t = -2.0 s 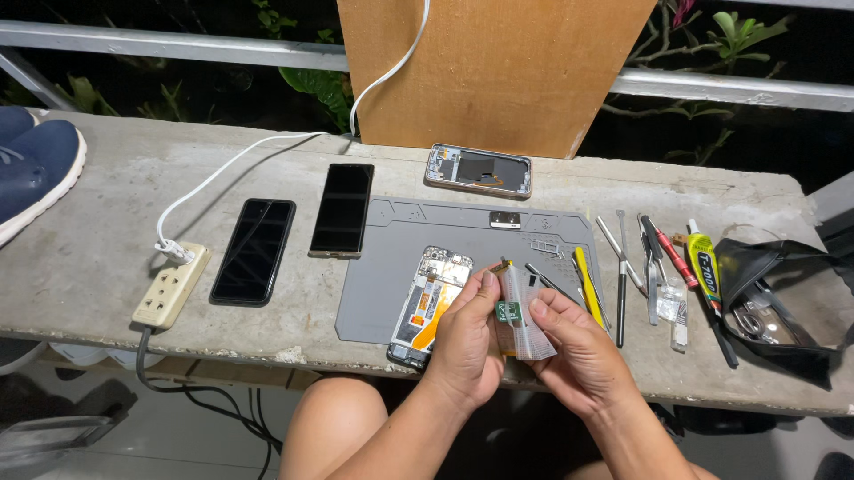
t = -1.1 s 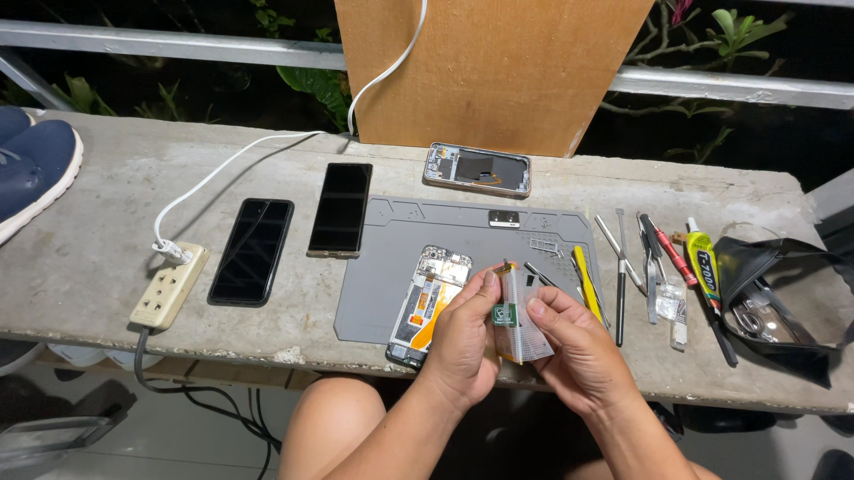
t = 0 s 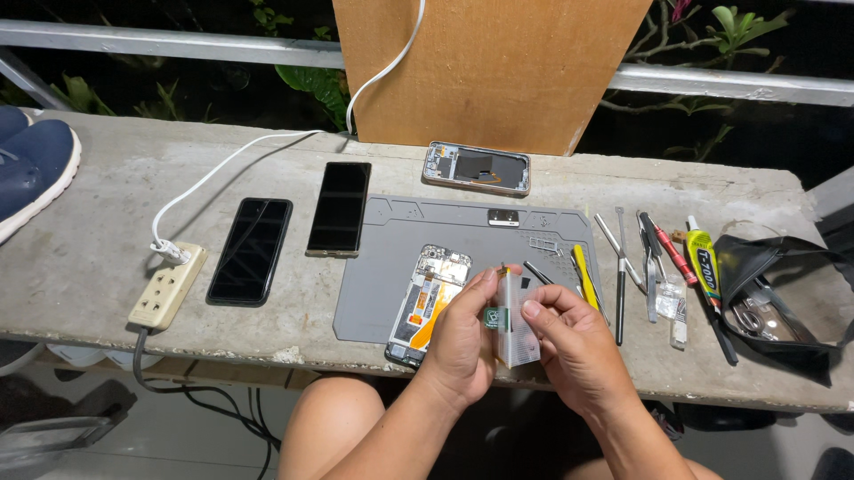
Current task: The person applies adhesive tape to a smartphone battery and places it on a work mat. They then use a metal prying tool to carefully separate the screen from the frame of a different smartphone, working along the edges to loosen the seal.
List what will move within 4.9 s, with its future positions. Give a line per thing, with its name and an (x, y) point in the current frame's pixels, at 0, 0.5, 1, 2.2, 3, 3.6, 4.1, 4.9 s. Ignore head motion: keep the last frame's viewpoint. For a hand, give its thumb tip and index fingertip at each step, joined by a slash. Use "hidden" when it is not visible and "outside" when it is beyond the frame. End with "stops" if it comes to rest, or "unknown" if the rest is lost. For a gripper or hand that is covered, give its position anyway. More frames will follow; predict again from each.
phone battery with yellow edges and clear adhesive wrap: (510, 317) (510, 318) (508, 317) (506, 312) (501, 308) (503, 309) (502, 313) (480, 296)
left hand: (493, 273)/(516, 270) (493, 272)/(514, 270) (485, 261)/(515, 268) (499, 273)/(507, 263) (495, 269)/(501, 262) (495, 269)/(506, 262) (501, 272)/(511, 269) (485, 265)/(466, 247)
right hand: (526, 306)/(529, 305) (525, 305)/(528, 304) (523, 306)/(527, 303) (531, 302)/(528, 293) (533, 298)/(520, 291) (549, 303)/(520, 276) (520, 306)/(525, 281) (536, 307)/(528, 303)

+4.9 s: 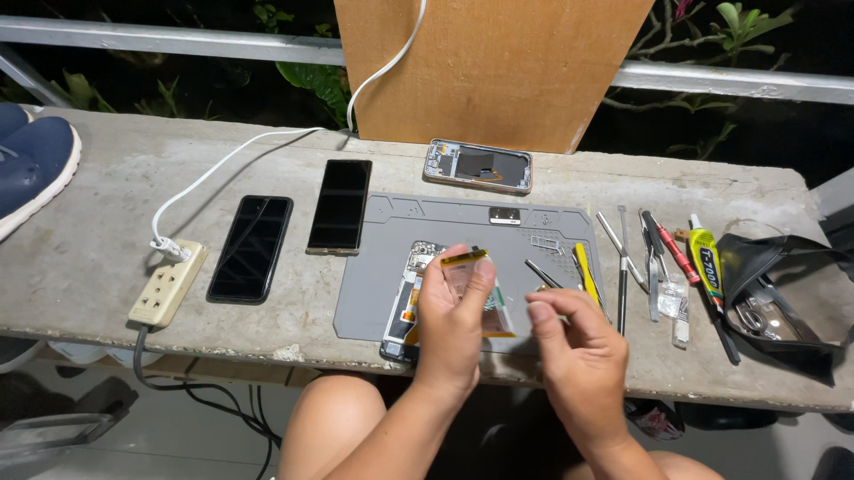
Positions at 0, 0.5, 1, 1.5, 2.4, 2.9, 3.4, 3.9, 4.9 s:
phone battery with yellow edges and clear adhesive wrap: (480, 296) (469, 290) (482, 286) (517, 268) (487, 294) (498, 301) (502, 303) stops
left hand: (486, 265)/(466, 247) (491, 272)/(458, 247) (500, 286)/(470, 239) (519, 292)/(471, 230) (472, 285)/(482, 234) (489, 297)/(497, 238) (495, 300)/(505, 242) (503, 306)/(514, 243) (500, 302)/(506, 242)
right hand: (537, 307)/(528, 303) (508, 313)/(512, 298) (516, 311)/(514, 301) (550, 301)/(556, 290) (542, 303)/(543, 283) (521, 323)/(521, 314) (528, 325)/(519, 292) (529, 332)/(522, 288) (533, 319)/(531, 297)

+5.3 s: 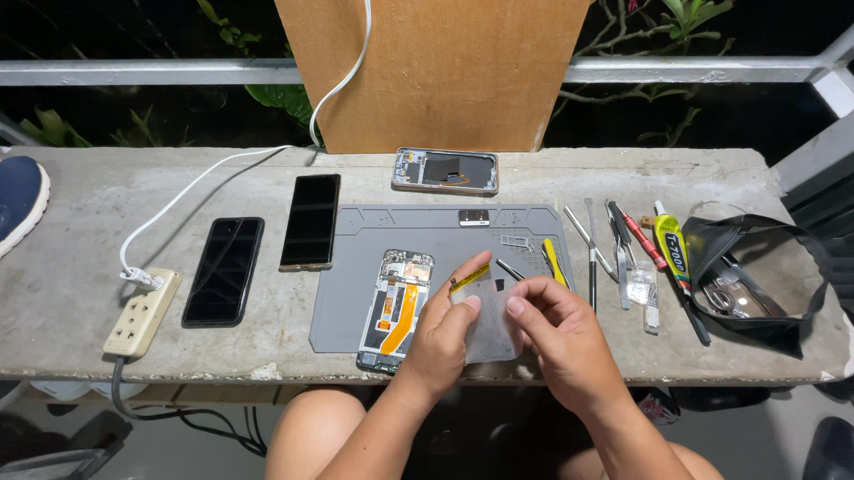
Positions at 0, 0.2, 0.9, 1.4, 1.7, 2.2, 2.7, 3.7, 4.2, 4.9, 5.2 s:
phone battery with yellow edges and clear adhesive wrap: (480, 312) (483, 314) (487, 322) (483, 319) (482, 320) (483, 320) (486, 318) (477, 325) (458, 308) (444, 300) (447, 301)
left hand: (472, 301)/(488, 256) (470, 303)/(493, 260) (464, 273)/(499, 279) (456, 273)/(481, 304) (454, 274)/(474, 307) (455, 273)/(485, 300) (503, 292)/(501, 290) (491, 286)/(493, 302) (466, 271)/(468, 299) (444, 261)/(449, 284) (459, 265)/(449, 295)
right hand: (510, 301)/(511, 306) (517, 291)/(514, 303) (517, 293)/(517, 301) (512, 293)/(512, 301) (511, 293)/(511, 299) (514, 291)/(508, 301) (519, 289)/(517, 297) (513, 294)/(506, 309) (492, 313)/(489, 319) (486, 314)/(481, 315) (487, 316)/(491, 335)

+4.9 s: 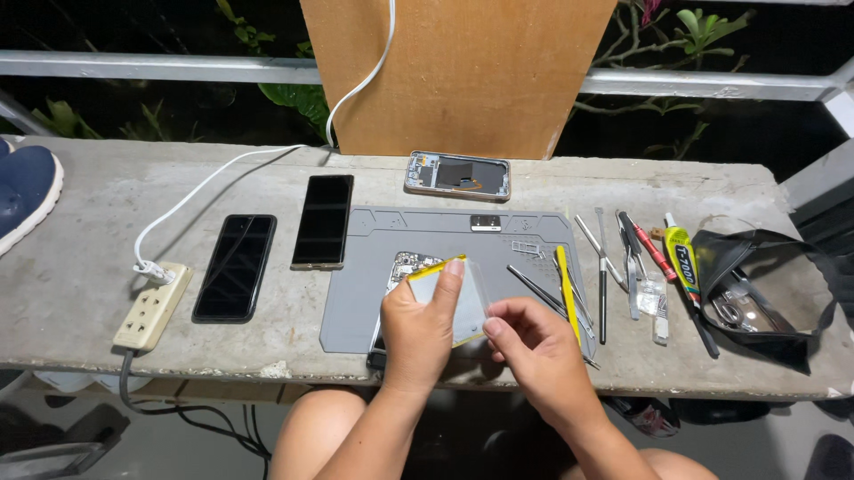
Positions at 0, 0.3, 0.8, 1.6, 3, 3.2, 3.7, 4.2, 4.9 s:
phone battery with yellow edges and clear adhesive wrap: (454, 301) (457, 303) (444, 297) (475, 315) (468, 315) (466, 315) (473, 318) (492, 323) (497, 337)
yellow pry tool and gold screwdriver: (568, 291) (568, 291) (568, 291) (568, 291) (588, 263) (582, 266) (602, 252) (602, 283) (602, 283)
clear adhesive backing strip: (483, 304) (492, 308) (509, 326) hidden hidden hidden (574, 308) stops
left hand: (455, 263)/(458, 285) (470, 268)/(459, 297) (443, 257)/(449, 272) (487, 276)/(486, 296) (476, 281)/(482, 294) (474, 281)/(478, 298) (483, 283)/(488, 292) (506, 291)/(505, 303) (501, 296)/(506, 314)
right hand: (494, 317)/(489, 318) (495, 319)/(497, 338) (509, 301)/(509, 323) (514, 308)/(505, 298) (559, 294)/(567, 286) (560, 315)/(569, 305) (598, 276)/(609, 268) (516, 317)/(512, 295) (527, 313)/(501, 308)

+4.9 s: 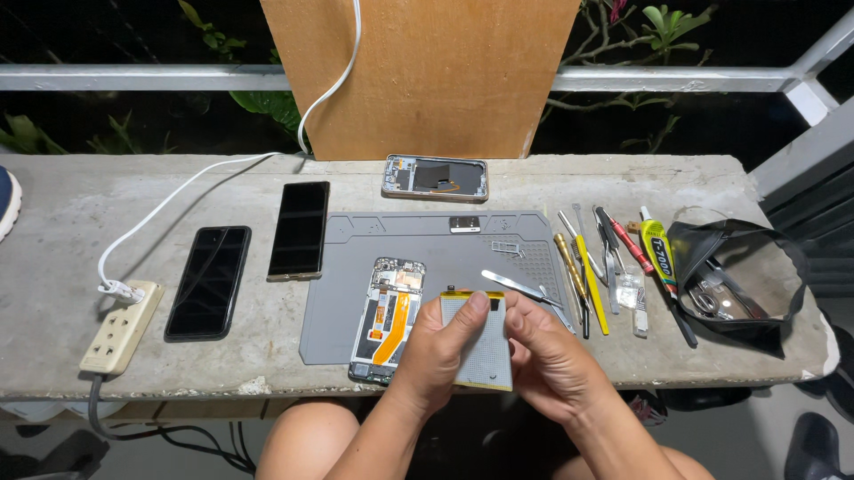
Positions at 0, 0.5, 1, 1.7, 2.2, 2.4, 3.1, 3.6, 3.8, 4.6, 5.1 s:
phone battery with yellow edges and clear adhesive wrap: (480, 340) (458, 314) (468, 322) (479, 329) (496, 312) (501, 314) (488, 316) (502, 292) (481, 278) (497, 300) (446, 270)
left hand: (483, 298)/(489, 316) (464, 285)/(459, 308) (452, 282)/(446, 321) (458, 282)/(463, 321) (493, 323)/(502, 295) (492, 310)/(505, 296) (463, 284)/(483, 309) (493, 321)/(493, 283) (472, 298)/(494, 296) (474, 294)/(484, 273) (428, 278)/(428, 261)
right hand: (509, 315)/(484, 310) (485, 324)/(483, 306) (488, 328)/(481, 335) (496, 319)/(492, 339) (518, 307)/(495, 307) (521, 312)/(497, 306) (498, 313)/(479, 306) (512, 308)/(509, 279) (477, 338)/(480, 293) (522, 298)/(518, 294) (492, 302)/(483, 277)

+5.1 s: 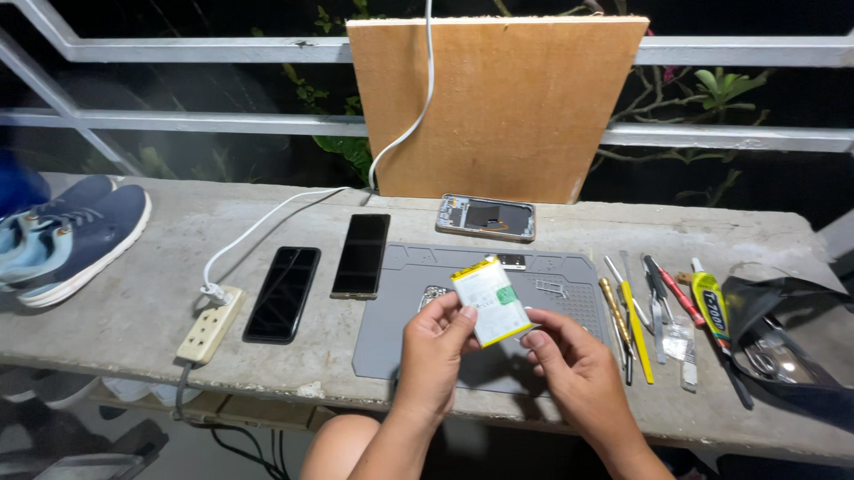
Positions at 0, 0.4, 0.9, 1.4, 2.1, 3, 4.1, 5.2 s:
phone battery with yellow edges and clear adhesive wrap: (491, 303) (529, 306) (515, 242) (484, 209) (469, 212) stops
opened smartphone with orange flex cable: (432, 296) (432, 296) (432, 296) (432, 296) (430, 340) (460, 338) (522, 343) (493, 314)
left hand: (473, 308)/(475, 293) (517, 320)/(512, 300) (511, 313)/(509, 292) (447, 285)/(450, 270) (412, 338)/(412, 308) (439, 330)/(429, 297) (530, 369)/(513, 308) (468, 313)/(496, 297)
right hand: (533, 337)/(526, 313) (559, 325)/(557, 319) (551, 240)/(540, 237) (511, 198)/(516, 194) (476, 346)/(470, 334) (484, 349)/(493, 317) (539, 355)/(537, 338) (625, 343)/(625, 338)

